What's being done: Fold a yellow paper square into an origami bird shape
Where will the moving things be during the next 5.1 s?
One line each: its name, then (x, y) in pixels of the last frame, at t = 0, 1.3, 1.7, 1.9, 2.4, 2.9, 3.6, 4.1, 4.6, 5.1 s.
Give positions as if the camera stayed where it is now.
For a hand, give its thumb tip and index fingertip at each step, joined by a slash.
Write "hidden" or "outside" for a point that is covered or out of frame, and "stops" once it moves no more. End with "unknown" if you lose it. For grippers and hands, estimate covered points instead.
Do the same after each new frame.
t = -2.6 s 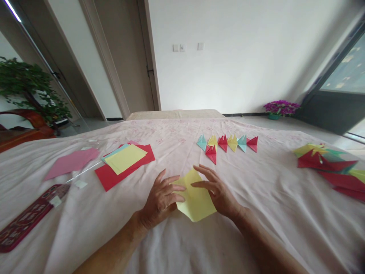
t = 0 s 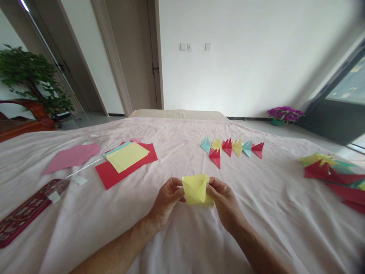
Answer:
yellow origami paper square: (196, 190) (196, 191) (196, 190) (195, 191) (195, 191) (195, 190) (188, 181) (191, 183) (198, 183) (197, 181)
left hand: (187, 188)/(184, 186) (193, 198)/(189, 192) (193, 198)/(189, 194) (187, 191)/(188, 192) (186, 189)/(184, 190) (188, 190)/(186, 191) (181, 182)/(181, 182) (189, 189)/(190, 187) (189, 189)/(193, 191) (192, 191)/(191, 193)
right hand: (205, 183)/(203, 187) (201, 184)/(199, 187) (201, 183)/(199, 186) (200, 183)/(198, 186) (200, 182)/(198, 185) (201, 182)/(196, 187) (195, 197)/(192, 194) (197, 188)/(197, 187) (195, 185)/(205, 166) (194, 187)/(203, 168)

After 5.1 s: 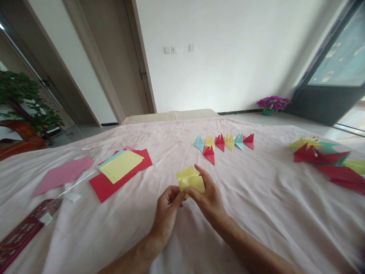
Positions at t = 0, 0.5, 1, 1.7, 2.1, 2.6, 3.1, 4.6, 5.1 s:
yellow origami paper square: (190, 181) (188, 182) (185, 191) (179, 180) (178, 177) (179, 176) (184, 181) (176, 183) (175, 186)
left hand: (185, 191)/(185, 194) (181, 191)/(180, 189) (182, 194)/(180, 190) (179, 189)/(179, 188) (178, 187)/(180, 185) (178, 186)/(179, 183) (181, 189)/(181, 189) unknown
right hand: (187, 188)/(195, 167) (186, 191)/(187, 185) (185, 197)/(186, 197) (184, 197)/(186, 185) (185, 195)/(180, 188) (187, 192)/(182, 189) (186, 194)/(188, 192) (185, 194)/(188, 199) (183, 198)/(186, 205)

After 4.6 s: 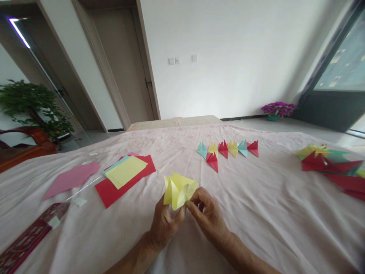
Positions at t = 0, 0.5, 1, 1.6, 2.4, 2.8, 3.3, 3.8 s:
yellow origami paper square: (179, 190) (178, 193) (178, 193) (177, 186) (185, 192) (186, 192) (180, 194) (183, 201)
right hand: (187, 202)/(191, 207) (186, 206)/(189, 213) (185, 202)/(190, 211) (194, 191)/(192, 186) (195, 193)/(195, 188) (196, 194)/(195, 187) (199, 197)/(199, 200) (197, 201)/(193, 203)

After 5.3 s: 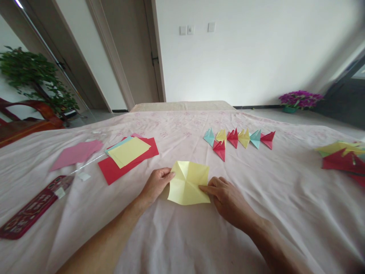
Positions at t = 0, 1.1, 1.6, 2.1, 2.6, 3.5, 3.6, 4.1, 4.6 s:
yellow origami paper square: (188, 183) (193, 191) (194, 191) (185, 187) (184, 186) (187, 189) (187, 188) (187, 188) (189, 191)
left hand: (177, 174)/(180, 174) (190, 180)/(196, 176) (188, 179)/(193, 175) (176, 172)/(180, 170) (177, 171)/(181, 169) (181, 173)/(186, 170) (180, 173)/(186, 170) (181, 174)/(186, 172) (188, 178)/(193, 177)
right hand: (215, 194)/(199, 192) (200, 180)/(199, 167) (203, 179)/(200, 168) (211, 204)/(191, 202) (198, 195)/(188, 194) (214, 205)/(191, 195) (220, 211)/(192, 196) (207, 198)/(193, 195) (198, 184)/(198, 170)

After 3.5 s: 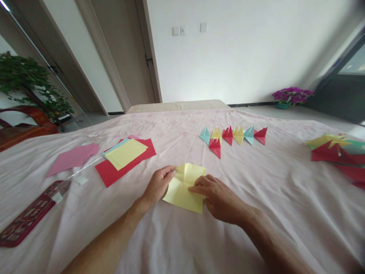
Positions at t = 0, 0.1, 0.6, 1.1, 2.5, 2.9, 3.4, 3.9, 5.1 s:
yellow origami paper square: (185, 186) (185, 186) (185, 186) (186, 188) (197, 182) (193, 179) (195, 178) (190, 175) (183, 173)
left hand: (177, 171)/(183, 169) (177, 171)/(183, 169) (178, 172)/(183, 170) (185, 176)/(190, 175) (192, 187)/(193, 185) (186, 180)/(185, 185) (189, 189)/(186, 182) (184, 185)/(184, 181) (179, 175)/(178, 172)
right hand: (211, 200)/(188, 192) (216, 206)/(190, 193) (203, 194)/(190, 192) (194, 181)/(194, 168) (203, 177)/(204, 178) (199, 177)/(201, 178) (199, 174)/(201, 177) (196, 177)/(198, 179) (190, 197)/(198, 163)

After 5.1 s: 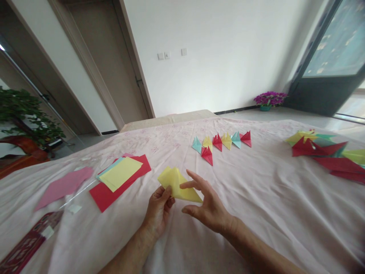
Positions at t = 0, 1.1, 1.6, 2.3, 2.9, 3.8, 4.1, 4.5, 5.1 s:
yellow origami paper square: (177, 185) (183, 188) (183, 194) (183, 196) (181, 194) (178, 184) (178, 185) (175, 182) (174, 184)
left hand: (173, 187)/(172, 185) (185, 198)/(185, 193) (180, 196)/(182, 189) (179, 199)/(179, 198) (180, 195)/(181, 193) (179, 192)/(173, 183) (179, 193)/(180, 187) (175, 190)/(173, 186) (172, 189)/(172, 187)
right hand: (184, 208)/(188, 173) (193, 188)/(197, 183) (189, 189)/(187, 192) (185, 198)/(187, 196) (186, 193)/(185, 194) (193, 183)/(185, 177) (186, 187)/(183, 183) (196, 192)/(190, 182) (184, 194)/(186, 198)

